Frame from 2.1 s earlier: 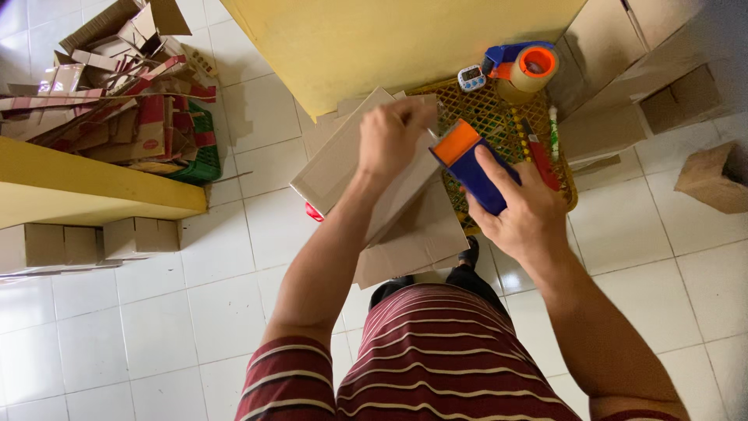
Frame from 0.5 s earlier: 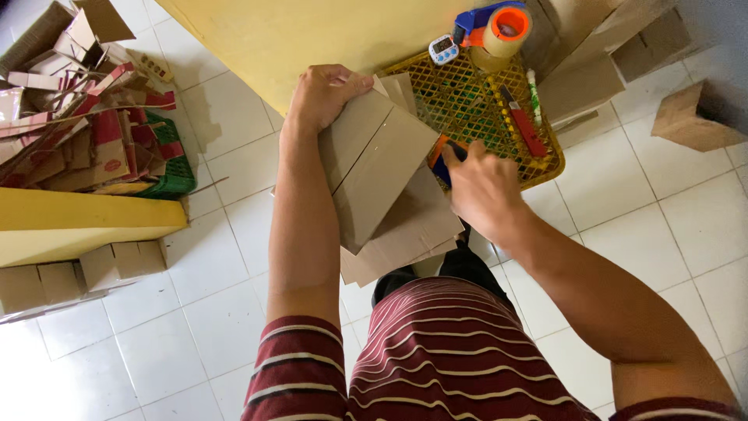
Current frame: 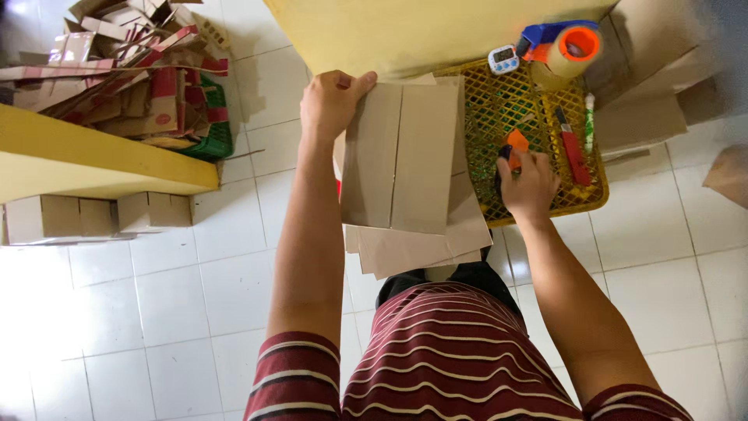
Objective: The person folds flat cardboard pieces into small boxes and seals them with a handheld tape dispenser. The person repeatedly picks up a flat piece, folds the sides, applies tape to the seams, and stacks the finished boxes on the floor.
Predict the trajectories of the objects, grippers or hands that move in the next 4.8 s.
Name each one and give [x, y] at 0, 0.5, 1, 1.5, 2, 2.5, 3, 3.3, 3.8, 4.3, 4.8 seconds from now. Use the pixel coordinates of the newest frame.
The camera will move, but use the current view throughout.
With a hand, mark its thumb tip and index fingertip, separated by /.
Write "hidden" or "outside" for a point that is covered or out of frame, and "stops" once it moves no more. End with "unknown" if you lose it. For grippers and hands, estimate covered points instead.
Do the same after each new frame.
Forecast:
orange and navy tape dispenser: [514, 151] [513, 157] [512, 163] [510, 170] stops
small taped cardboard box: [400, 156] [393, 150] [391, 147] [391, 153] [378, 153] outside outside outside outside outside outside
stack of cardboard boxes: [672, 70] [672, 70] [672, 70] [672, 70] [672, 70] [672, 70] [672, 70] [672, 70] [672, 70] [627, 73] [659, 68]
left hand: [374, 78]/[354, 91] [373, 88]/[356, 95] [368, 72]/[361, 89] [344, 76]/[340, 66] [367, 69]/[357, 90] [630, 35]/[597, 14] outside outside [578, 38]/[555, 46] [531, 95]/[520, 101] [568, 86]/[566, 100]
right hand: [502, 164]/[515, 151] [426, 86]/[430, 66] [416, 62]/[425, 66] [365, 135]/[377, 78] [435, 230]/[456, 195] [744, 164]/outside unknown

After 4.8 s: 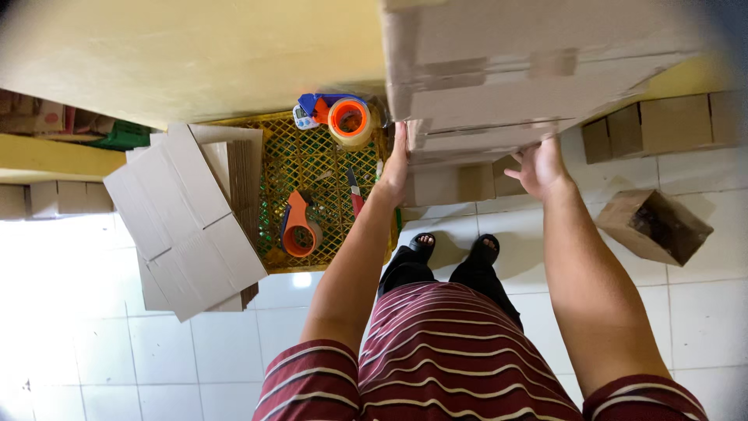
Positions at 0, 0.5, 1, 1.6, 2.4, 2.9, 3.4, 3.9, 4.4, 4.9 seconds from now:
small taped cardboard box: [532, 23] [635, 84] [635, 177] [602, 187] [576, 188] [565, 183] [566, 155] [525, 156] [541, 94] [571, 70]
stack of cardboard boxes: [491, 111] [559, 159] [536, 215] [522, 231] [504, 244] [491, 253] [505, 236] [529, 213] [552, 191] [531, 175]
left hand: [397, 126]/[424, 132] [454, 130]/[461, 136] [468, 164]/[474, 174] [450, 184]/[455, 192] [425, 194]/[432, 196] [418, 218]/[426, 214] [417, 210]/[423, 203] [417, 219]/[409, 208] [398, 265]/[371, 236] [408, 222]/[424, 221]
right hand: [551, 118]/[523, 124] [595, 175]/[560, 167] [563, 243]/[548, 238] [544, 258]/[526, 253] [524, 253]/[506, 239] [530, 255]/[509, 242] [539, 226]/[516, 216] [518, 208]/[518, 203] [553, 207]/[528, 206] [543, 198]/[529, 201]

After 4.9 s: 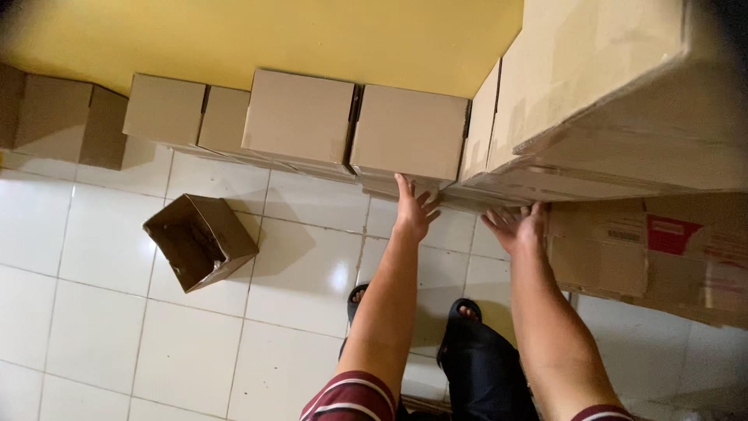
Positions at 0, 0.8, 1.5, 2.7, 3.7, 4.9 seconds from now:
small taped cardboard box: [631, 76] [539, 67] [631, 192] hidden hidden hidden
stack of cardboard boxes: [538, 175] [490, 162] [541, 250] hidden hidden hidden
foldable cardboard box: hidden hidden hidden hidden [191, 80] [61, 51]
left hand: [399, 180]/[411, 187] [429, 102]/[432, 95] [338, 274]/[337, 260] outside [310, 267]/[273, 235] outside
right hand: [543, 202]/[523, 202] [617, 128]/[593, 127] [394, 245]/[394, 241] outside [306, 172]/[305, 165] [6, 141]/outside

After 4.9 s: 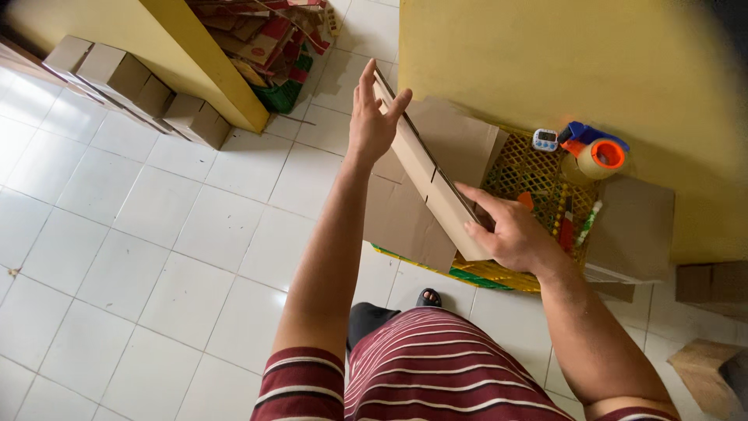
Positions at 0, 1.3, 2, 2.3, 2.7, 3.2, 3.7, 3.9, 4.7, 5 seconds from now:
foldable cardboard box: [427, 170] [445, 170] [466, 149] [456, 155] [449, 144] [460, 145] [462, 148] [441, 148] [449, 157] [445, 151]
left hand: [408, 93]/[371, 61] [421, 113]/[403, 49] [410, 121]/[410, 125] [403, 120]/[396, 123] [407, 125]/[404, 119] [472, 107]/[467, 97] [439, 94]/[437, 99] [444, 96]/[437, 103] [450, 95]/[435, 109] [446, 95]/[432, 108]
right hand: [469, 226]/[461, 186] [491, 175]/[496, 169] [517, 103]/[525, 89] [456, 173]/[463, 157] [430, 174]/[440, 173] [420, 182]/[437, 154] [578, 154]/[579, 149] [452, 168]/[466, 146] [478, 133]/[496, 114] [497, 213]/[536, 212]

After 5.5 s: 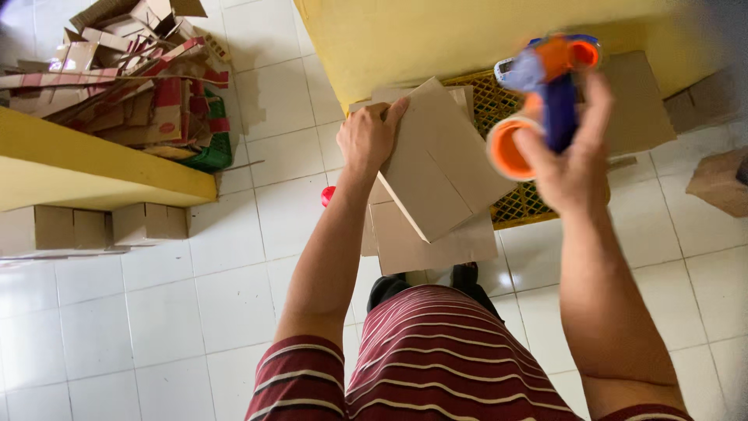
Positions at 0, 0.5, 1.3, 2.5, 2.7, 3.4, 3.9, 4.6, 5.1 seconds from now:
orange and navy tape dispenser: [540, 108] [449, 141] [438, 153] [495, 238] [500, 237] [498, 251] [533, 238] [559, 93] [579, 125]
foldable cardboard box: [437, 158] [425, 165] [428, 175] [437, 156] [442, 152] [430, 142] [440, 149] [453, 159] [449, 150]
left hand: [403, 97]/[392, 112] [408, 82]/[405, 103] [387, 67]/[379, 77] [420, 95]/[393, 83] [451, 144]/[419, 99] [476, 185]/[442, 124] [459, 173]/[434, 113] [432, 206]/[398, 197] [456, 139]/[462, 149]
right hand: [529, 136]/[577, 88] [443, 171]/[466, 121] [437, 181]/[446, 127] [493, 264]/[503, 222] [488, 259]/[499, 217] [470, 234]/[473, 199] [512, 240]/[503, 232] [539, 111]/[525, 96] [548, 156]/[577, 117]

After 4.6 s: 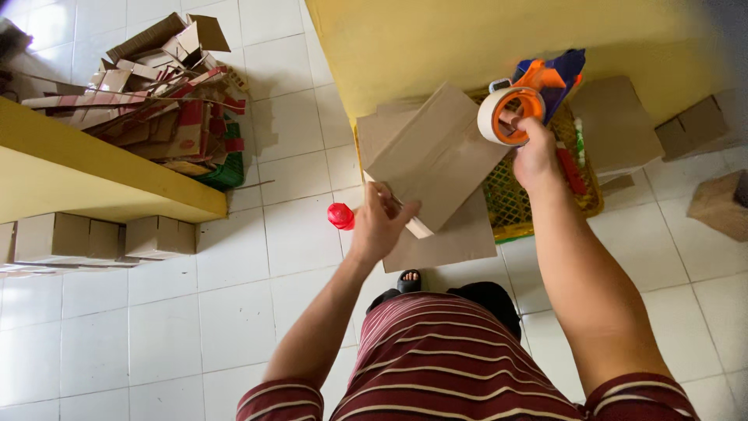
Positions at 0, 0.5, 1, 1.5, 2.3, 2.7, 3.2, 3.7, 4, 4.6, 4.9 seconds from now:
orange and navy tape dispenser: [528, 98] [524, 65] [571, 24] [565, 50] [557, 98] [521, 133] [488, 122] stops
foldable cardboard box: [435, 158] [429, 146] [421, 157] [421, 157] [431, 156] [424, 157] [418, 165] [423, 168] [423, 165] [418, 88] [418, 129]
left hand: [417, 204]/[386, 195] [436, 137]/[445, 150] [464, 108]/[461, 113] [406, 88]/[401, 98] [440, 102]/[420, 101] [428, 96]/[409, 98] [414, 104]/[391, 110] [417, 108]/[414, 114] [407, 100]/[404, 99] [350, 85]/[345, 105] [391, 186]/[368, 200]
right hand: [522, 124]/[511, 111] [523, 158]/[549, 124] [514, 176]/[530, 129] [533, 181]/[535, 136] [549, 206]/[544, 157] [502, 188]/[512, 163] [468, 134]/[472, 130] [473, 119]/[464, 123] [440, 122]/[457, 91] [490, 162]/[501, 121] [494, 115]/[498, 83]

